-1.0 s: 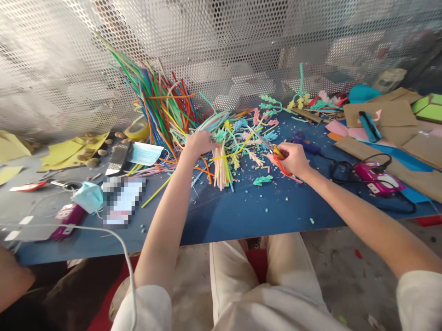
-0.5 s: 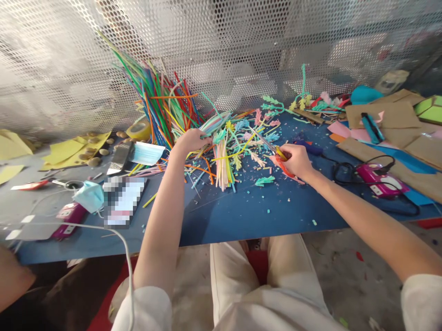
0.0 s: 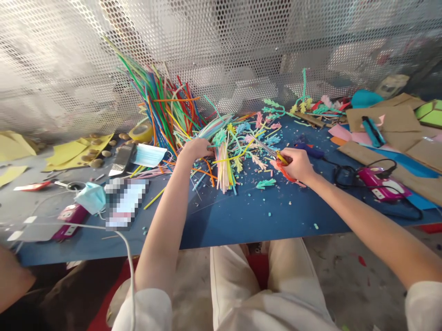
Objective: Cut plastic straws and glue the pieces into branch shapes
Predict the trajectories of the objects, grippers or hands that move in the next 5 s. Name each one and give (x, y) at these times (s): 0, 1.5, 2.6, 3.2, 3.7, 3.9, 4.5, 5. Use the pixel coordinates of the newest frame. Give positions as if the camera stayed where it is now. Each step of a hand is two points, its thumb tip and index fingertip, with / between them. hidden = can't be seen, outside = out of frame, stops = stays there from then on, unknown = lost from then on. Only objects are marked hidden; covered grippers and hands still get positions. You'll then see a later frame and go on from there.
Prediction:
scissors with red and yellow handles: (278, 158) (273, 146) (279, 145) (280, 144) (277, 146) (276, 146) (280, 143) (294, 137)
long mint green straw: hidden (245, 155) (242, 154) (241, 157) (246, 155) (244, 153) (251, 150) (259, 149)
left hand: (215, 151)/(212, 151) (256, 161)/(253, 165) (241, 151)/(242, 147) (254, 160)/(253, 157) (255, 161)/(253, 164) (248, 157)/(245, 160) (236, 148)/(233, 152) (247, 154)/(243, 157)
right hand: (270, 164)/(285, 166) (255, 163)/(263, 158) (259, 157)/(268, 155) (261, 156)/(269, 154) (256, 161)/(265, 156) (257, 160)/(265, 156) (265, 154)/(274, 151) (273, 145)/(282, 146)

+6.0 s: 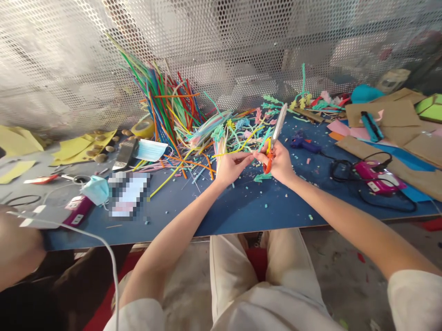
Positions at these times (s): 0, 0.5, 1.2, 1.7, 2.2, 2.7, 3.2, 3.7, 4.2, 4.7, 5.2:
scissors with red and yellow handles: (274, 142) (278, 138) (278, 140) (273, 139) (263, 153) (264, 157) (265, 156) (265, 155) (267, 141) (262, 145) (264, 142)
long mint green straw: (262, 144) (266, 143) (265, 142) (257, 134) (243, 124) (254, 129) (257, 130) hidden hidden hidden hidden
left hand: (255, 158)/(255, 158) (257, 160)/(254, 162) (258, 161)/(256, 161) (255, 155)/(253, 159) (242, 145)/(242, 150) (246, 149)/(245, 155) (246, 150)/(245, 155) (245, 148)/(243, 151) (238, 143)/(237, 147) (247, 160)/(248, 161) (247, 157)/(247, 157)
right hand: (252, 156)/(265, 151) (255, 152)/(267, 150) (254, 153)/(266, 150) (255, 151)/(264, 150) (259, 164)/(273, 159) (258, 168)/(266, 165) (258, 167)/(267, 163) (258, 162)/(269, 159) (265, 152)/(272, 150) (261, 154)/(266, 151) (260, 153)/(267, 152)

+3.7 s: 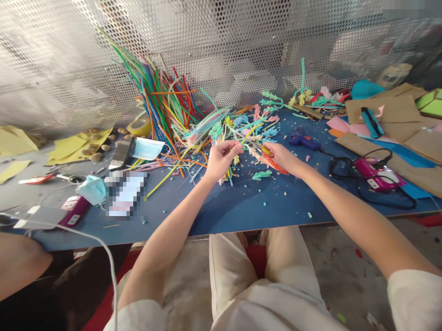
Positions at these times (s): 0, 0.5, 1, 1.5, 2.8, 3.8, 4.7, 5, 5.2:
scissors with red and yellow handles: (263, 153) (266, 139) (261, 143) (263, 140) (261, 141) (274, 128) (263, 138) stops
long mint green straw: hidden hidden hidden hidden (247, 145) (261, 148) stops
left hand: (243, 145)/(241, 149) (235, 141)/(235, 145) (246, 158)/(246, 159) (246, 155)/(246, 155) (244, 152)/(245, 153) (256, 158)/(257, 158) (257, 159)/(256, 161) (257, 159)/(256, 162) (254, 156)/(254, 159)
right hand: (256, 160)/(267, 157) (263, 150)/(270, 147) (259, 152)/(264, 149) (259, 151)/(265, 149) (257, 152)/(264, 150) (257, 148)/(264, 145) (252, 156)/(260, 147) stops

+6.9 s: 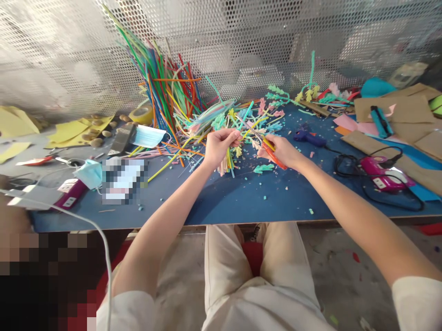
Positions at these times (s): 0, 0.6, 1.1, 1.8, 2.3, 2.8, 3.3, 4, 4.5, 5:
scissors with red and yellow handles: (265, 145) (264, 149) (267, 135) (270, 129) (274, 129) (273, 127) (275, 128) (280, 124) (278, 125) (276, 125)
long mint green straw: (246, 117) (255, 124) hidden hidden hidden (257, 130) (263, 137) (264, 135) (260, 137) (261, 138)
left hand: (241, 130)/(240, 137) (249, 140)/(246, 145) (246, 136)/(244, 140) (235, 137)/(236, 137) (238, 136)/(239, 138) (255, 132)/(250, 135) (262, 143)/(256, 145) (263, 145)/(260, 148) (262, 145)/(257, 137) (261, 144)/(256, 140)
right hand: (254, 156)/(266, 151) (255, 163)/(266, 155) (259, 146)/(272, 145) (263, 141)/(271, 139) (267, 137)/(273, 137) (262, 139)/(267, 136) stops

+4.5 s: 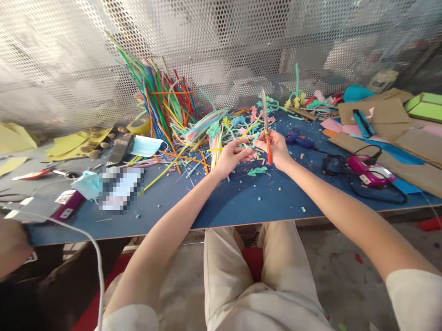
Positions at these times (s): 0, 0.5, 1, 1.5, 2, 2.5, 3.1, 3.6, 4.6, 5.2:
scissors with red and yellow handles: (267, 130) (265, 130) (259, 148) (257, 151) (258, 149) (269, 128) (269, 114) (261, 129) stops
long mint green straw: (252, 142) (252, 143) (248, 135) (247, 132) (248, 139) hidden hidden hidden hidden hidden
left hand: (254, 149)/(249, 142) (253, 148)/(249, 145) (242, 139)/(238, 141) (243, 141)/(232, 137) (243, 142)/(231, 137) (242, 142)/(239, 140) (246, 150)/(247, 150) (248, 151)/(243, 144) (242, 158)/(244, 159) (240, 165)/(242, 162)
right hand: (252, 142)/(261, 140) (251, 142)/(259, 141) (250, 158)/(262, 152) (250, 161)/(258, 155) (251, 161)/(260, 155) (262, 136)/(273, 142) (270, 120)/(270, 112) (253, 138)/(247, 135) (279, 146)/(279, 153) (294, 143)/(300, 136)

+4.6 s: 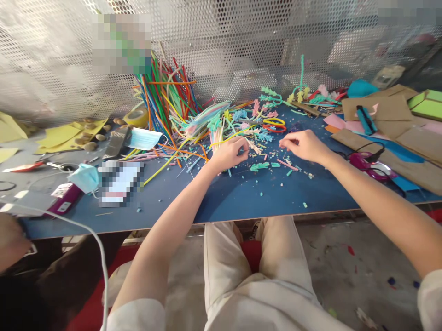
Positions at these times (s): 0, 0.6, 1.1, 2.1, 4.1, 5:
dark blue glue gun: hidden (297, 134) (293, 131) (297, 131) (279, 151) (276, 157)
mint green leafy branch: (260, 166) (260, 166) (260, 166) (278, 123) (247, 167) (246, 168)
left hand: (244, 153)/(246, 154) (242, 160)/(244, 157) (245, 161)/(246, 162) (267, 140)/(261, 144) (238, 164)/(238, 164) (239, 165)/(238, 164)
right hand: (282, 142)/(281, 148) (296, 139)/(302, 132) (284, 140)/(288, 138) (284, 139)/(288, 143) (277, 162)/(281, 164) (271, 169)/(287, 166)

